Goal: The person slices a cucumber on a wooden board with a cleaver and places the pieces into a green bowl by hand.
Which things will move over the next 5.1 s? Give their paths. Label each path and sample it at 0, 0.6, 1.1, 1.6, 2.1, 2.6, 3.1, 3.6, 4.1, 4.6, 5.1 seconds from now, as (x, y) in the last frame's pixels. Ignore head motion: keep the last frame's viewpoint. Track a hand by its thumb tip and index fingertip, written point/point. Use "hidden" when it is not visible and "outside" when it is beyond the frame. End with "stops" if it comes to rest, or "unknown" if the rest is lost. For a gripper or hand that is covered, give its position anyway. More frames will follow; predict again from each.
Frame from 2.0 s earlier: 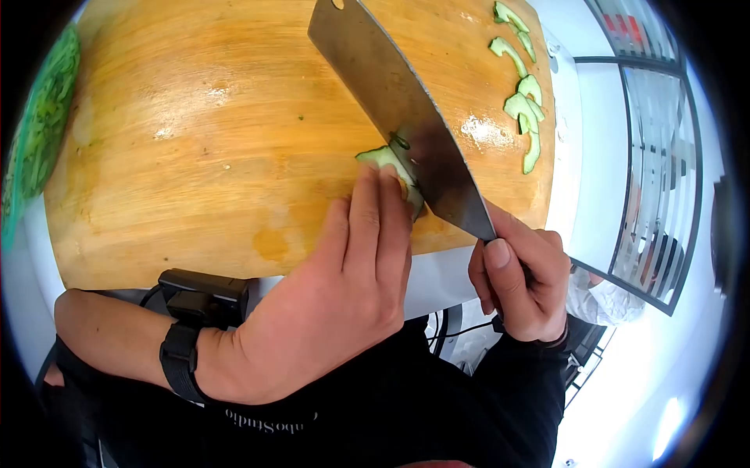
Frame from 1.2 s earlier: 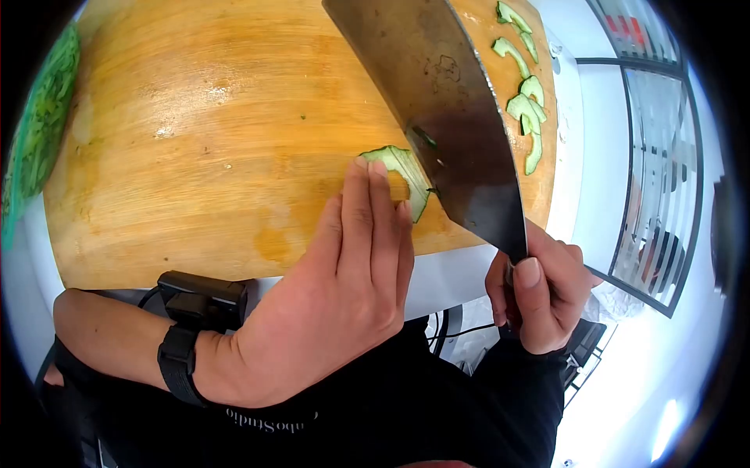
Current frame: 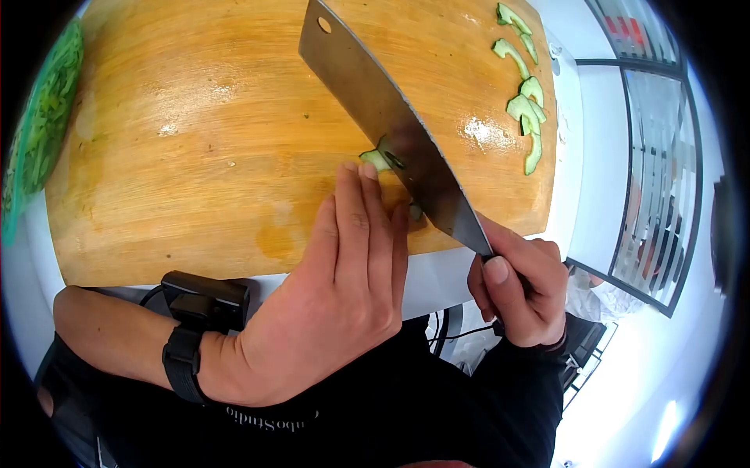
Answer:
cleaver with red handle: (396, 129) (401, 125) (399, 120) (401, 110) (390, 130) (505, 133) (451, 159) (418, 167) (441, 128) (425, 100) (380, 176)
curved cucumber slice: (380, 160) (376, 158) (377, 152) (378, 146) (371, 160) (398, 164) (401, 174) (389, 184) (424, 180) (406, 125) (380, 249)
left hand: (369, 260)/(382, 209) (367, 260)/(381, 207) (367, 258)/(382, 202) (366, 252)/(384, 195) (362, 263)/(377, 211) (351, 253)/(375, 204) (347, 261)/(375, 214) (349, 276)/(364, 225) (378, 237)/(447, 168) (387, 237)/(460, 144) (396, 300)/(407, 241)
right hand: (497, 263)/(467, 212) (497, 263)/(464, 211) (502, 265)/(468, 212) (505, 260)/(471, 203) (497, 270)/(463, 218) (560, 221)/(519, 191) (514, 238)/(472, 225) (484, 244)/(449, 260) (533, 199)/(507, 250) (507, 157)/(503, 204) (475, 194)/(505, 249)

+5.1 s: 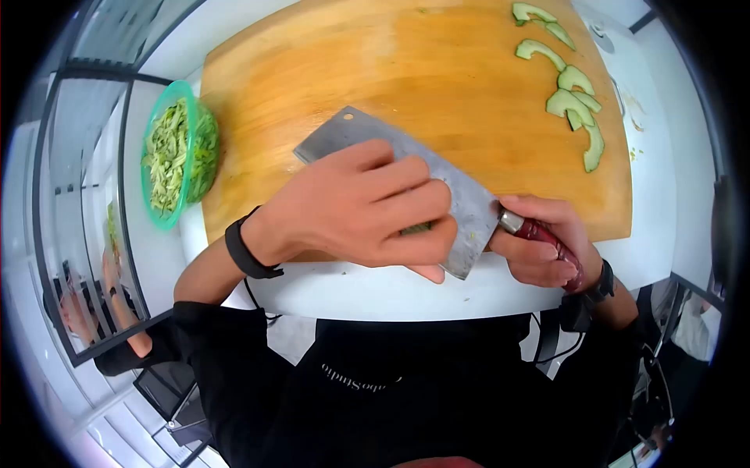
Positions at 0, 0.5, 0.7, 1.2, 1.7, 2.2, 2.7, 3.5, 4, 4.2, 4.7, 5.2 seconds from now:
cleaver with red handle: (422, 181) (412, 198) (417, 183) (414, 185) (418, 185) (444, 191) (432, 190) (432, 187) (620, 70) (639, 73) (625, 68) (623, 76)
curved cucumber slice: (415, 227) (310, 232) (263, 235) (157, 161) hidden hidden hidden hidden hidden hidden hidden hidden
curved cucumber slice: (567, 103) (567, 103) (567, 103) (567, 103) (567, 103) (567, 103) (567, 103) (567, 103) (567, 103) (567, 103) (576, 109) (544, 171)
left hand: (433, 269)/(430, 220) (412, 284)/(387, 268) (310, 232)/(277, 206) (152, 140)/(155, 141) (132, 147)/(139, 128) (128, 155)/(138, 127) (123, 140)/(132, 153) (129, 137)/(133, 140) (451, 146)/(444, 123) (537, 133)/(537, 108) (563, 108)/(553, 83) (547, 173)/(556, 143)
right hand: (509, 189)/(532, 235) (506, 201)/(516, 244) (514, 190)/(519, 230) (512, 192)/(505, 230) (515, 196)/(507, 237) (514, 195)/(546, 253) (510, 197)/(541, 253) (513, 197)/(534, 256) (657, 125)/(652, 182) (663, 124)/(656, 157) (655, 121)/(644, 153) (655, 124)/(645, 152)

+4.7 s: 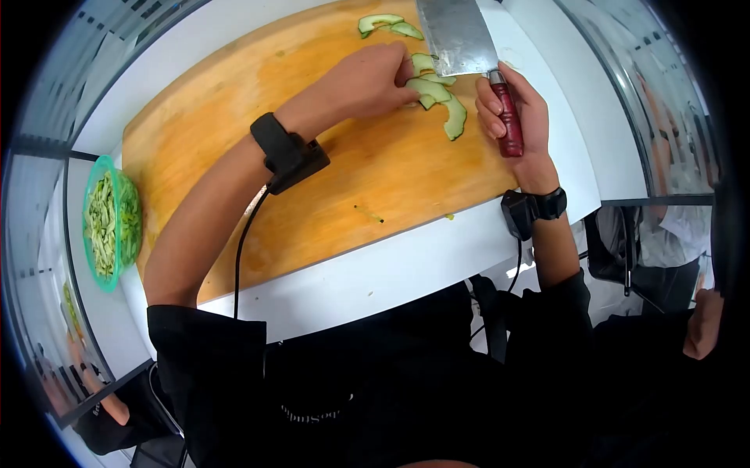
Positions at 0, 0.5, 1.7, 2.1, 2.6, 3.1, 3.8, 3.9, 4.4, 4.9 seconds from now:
cleaver with red handle: (457, 29) (457, 38) (420, 65) (378, 111) (332, 71) (364, 106) (346, 70) (362, 81) (360, 112) (343, 110)
curved cucumber slice: (427, 89) (387, 150) (372, 157) (370, 152) (370, 148) (367, 147) (367, 146) (367, 147) (361, 146) (361, 148)
left hand: (413, 92)/(400, 75) (391, 151)/(392, 123) (374, 226)/(368, 160) (371, 224)/(363, 163) (365, 223)/(363, 168) (361, 223)/(358, 169) stops
right hand: (504, 62)/(502, 96) (507, 64)/(502, 95) (488, 103)/(462, 130) (442, 179)/(419, 159) (384, 114)/(372, 114) (425, 166)/(404, 149) (398, 116)/(381, 106) (418, 134)/(400, 120) (429, 164)/(405, 145) (393, 153)/(386, 153)

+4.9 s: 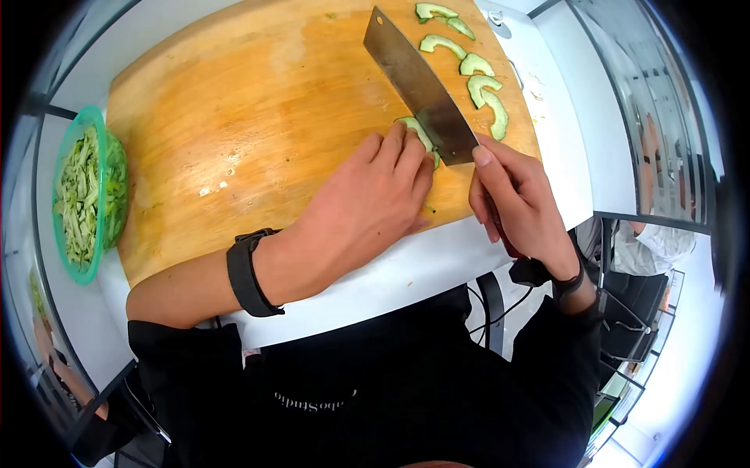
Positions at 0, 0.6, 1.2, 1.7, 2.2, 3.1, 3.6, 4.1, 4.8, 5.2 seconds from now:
cleaver with red handle: (424, 94) (431, 90) (414, 84) (427, 95) (424, 97) (421, 105) (417, 110) (417, 109) (429, 98) (428, 99)
curved cucumber slice: (422, 135) (421, 135) (418, 135) (417, 137) (416, 138) (411, 141) (409, 145) (409, 143) (412, 137) (412, 134)
left hand: (414, 214)/(418, 155) (413, 214)/(419, 155) (413, 214)/(419, 157) (412, 209)/(415, 156) (407, 206)/(408, 154) (401, 199)/(397, 155) stops
right hand: (480, 150)/(454, 146) (499, 151)/(465, 135) (473, 135)/(443, 136) (498, 159)/(464, 140) (495, 159)/(464, 140) (493, 166)/(462, 145) (491, 174)/(458, 154) (488, 170)/(455, 152) (500, 175)/(465, 153) (501, 172)/(467, 150)

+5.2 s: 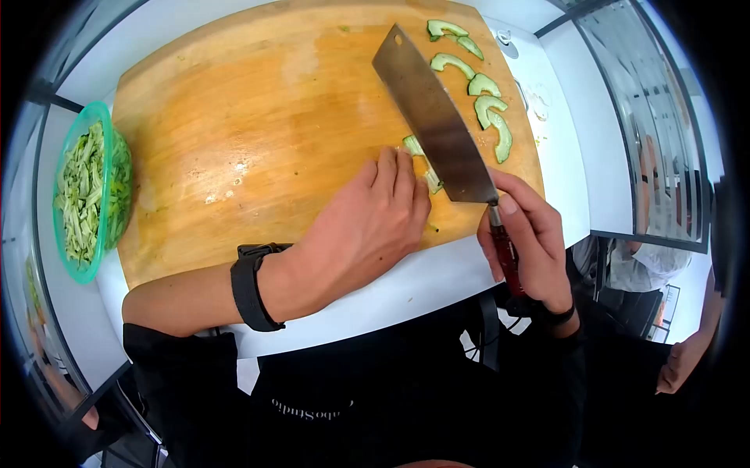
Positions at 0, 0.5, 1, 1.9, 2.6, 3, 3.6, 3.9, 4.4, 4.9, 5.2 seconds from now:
cleaver with red handle: (438, 121) (479, 133) (452, 153) (394, 141) (402, 124) (399, 120) (409, 116) (423, 119) (461, 80) (457, 81) (465, 83)
curved cucumber slice: (420, 153) (431, 157) (430, 160) (375, 135) (339, 103) (320, 88) (337, 86) (383, 84) (320, 102) (289, 140) (284, 126)
left hand: (401, 216)/(404, 175) (399, 216)/(404, 175) (409, 219)/(414, 182) (399, 197)/(394, 143) (364, 52)/(329, 82) (313, 36)/(345, 83) (344, 85)/(363, 73) (386, 77)/(397, 73) (335, 100)/(339, 103) (287, 159)/(292, 133) (281, 153)/(287, 123)
right hand: (505, 196)/(474, 172) (532, 185)/(505, 168) (495, 202)/(479, 214) (465, 149)/(503, 191) (473, 143)/(508, 184) (470, 140)/(504, 186) (473, 136)/(504, 184) (476, 136)/(505, 181) (509, 121)/(514, 151) (511, 117)/(521, 159) (515, 115)/(525, 160)

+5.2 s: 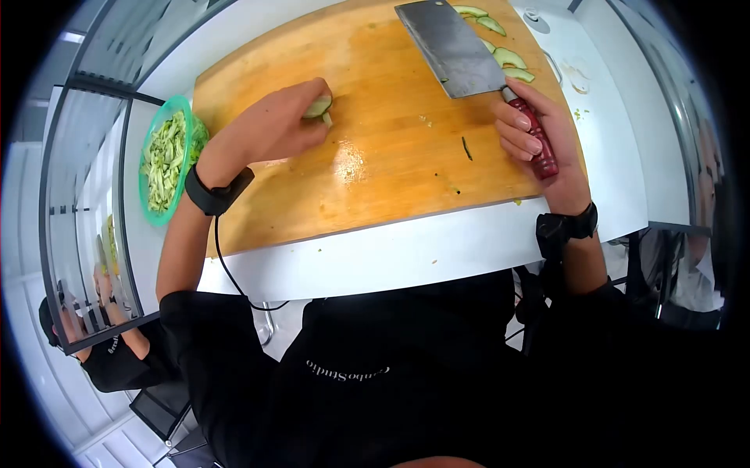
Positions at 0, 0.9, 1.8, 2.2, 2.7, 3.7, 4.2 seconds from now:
cleaver with red handle: (455, 50) (478, 51) (500, 92) (487, 111) (408, 124) (453, 99) (396, 85)
curved cucumber slice: (319, 106) (157, 145) hidden hidden hidden hidden hidden
left hand: (318, 126)/(322, 104) (171, 147)/(167, 137) (325, 210)/(312, 145) (331, 205)/(316, 141) (334, 202)/(313, 143) (331, 227)/(327, 179) (335, 239)/(343, 215)
right hand: (514, 73)/(532, 115) (530, 77)/(544, 114) (554, 121)/(549, 151) (529, 154)/(519, 176) (446, 160)/(447, 190) (493, 148)/(492, 119) (467, 123)/(451, 119)

